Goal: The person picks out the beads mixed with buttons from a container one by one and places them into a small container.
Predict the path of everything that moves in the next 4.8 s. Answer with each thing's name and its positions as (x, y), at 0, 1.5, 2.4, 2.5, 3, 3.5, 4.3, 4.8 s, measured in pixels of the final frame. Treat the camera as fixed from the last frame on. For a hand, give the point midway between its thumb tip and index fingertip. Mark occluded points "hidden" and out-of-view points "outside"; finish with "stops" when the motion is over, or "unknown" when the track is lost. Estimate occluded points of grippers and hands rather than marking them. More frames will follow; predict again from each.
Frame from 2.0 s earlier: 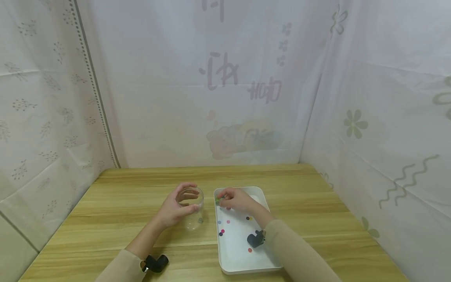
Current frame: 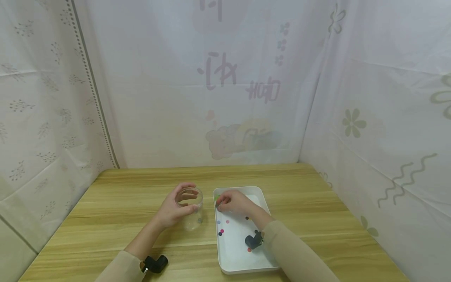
pale translucent bead: hidden (220, 200) (222, 187) (222, 187) (218, 186) (212, 184) (202, 185) (195, 186)
right hand: (225, 208) (228, 202) (230, 190) (230, 190) (225, 189) (220, 187) (210, 187) (203, 189)

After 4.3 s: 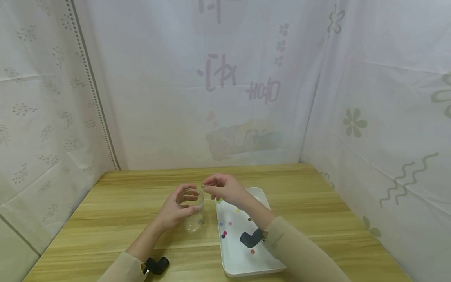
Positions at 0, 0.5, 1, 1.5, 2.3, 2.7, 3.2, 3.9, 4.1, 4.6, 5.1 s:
pale translucent bead: (202, 186) (196, 187) (190, 190) hidden hidden hidden hidden hidden hidden hidden hidden
right hand: (211, 188) (203, 190) (198, 192) (198, 189) (210, 177) (217, 176) (226, 177) (233, 180) (234, 182) (235, 188) (235, 191)

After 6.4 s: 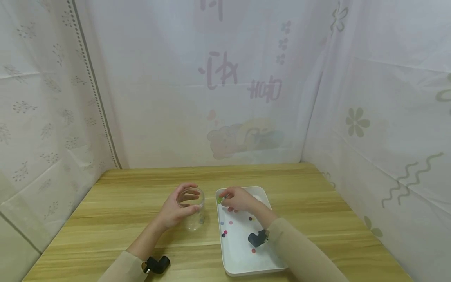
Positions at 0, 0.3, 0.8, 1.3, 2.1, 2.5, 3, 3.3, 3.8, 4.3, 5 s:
light green bead: (222, 199) (221, 200) (220, 203) (219, 204) (218, 204) (218, 204) (221, 202) (222, 199) (225, 191) (229, 184) (228, 182)
right hand: (228, 202) (227, 203) (228, 205) (228, 207) (228, 207) (228, 207) (229, 204) (229, 201) (234, 194) (237, 187) (235, 183)

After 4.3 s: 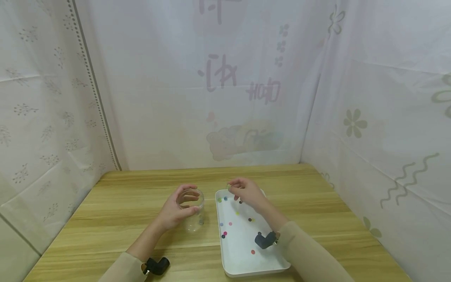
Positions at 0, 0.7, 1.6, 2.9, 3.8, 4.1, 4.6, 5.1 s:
light green bead: (228, 186) (228, 183) (218, 181) (206, 183) (195, 187) (195, 187) hidden hidden
right hand: (236, 188) (234, 185) (225, 183) (213, 185) (202, 190) (202, 190) (205, 183) (215, 181)

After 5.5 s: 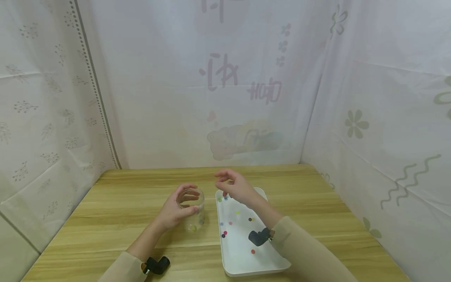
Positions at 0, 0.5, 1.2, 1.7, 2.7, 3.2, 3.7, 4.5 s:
right hand: (223, 181) (228, 185) (227, 195) (228, 200) (229, 205) stops

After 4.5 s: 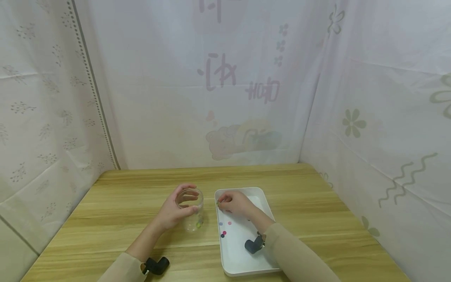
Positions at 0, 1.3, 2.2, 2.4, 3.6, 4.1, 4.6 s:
yellow-green bead: hidden (220, 190) (215, 184) (212, 183) (198, 186) hidden hidden
right hand: (226, 206) (227, 190) (222, 186) (220, 186) (204, 188) (202, 186) (204, 184)

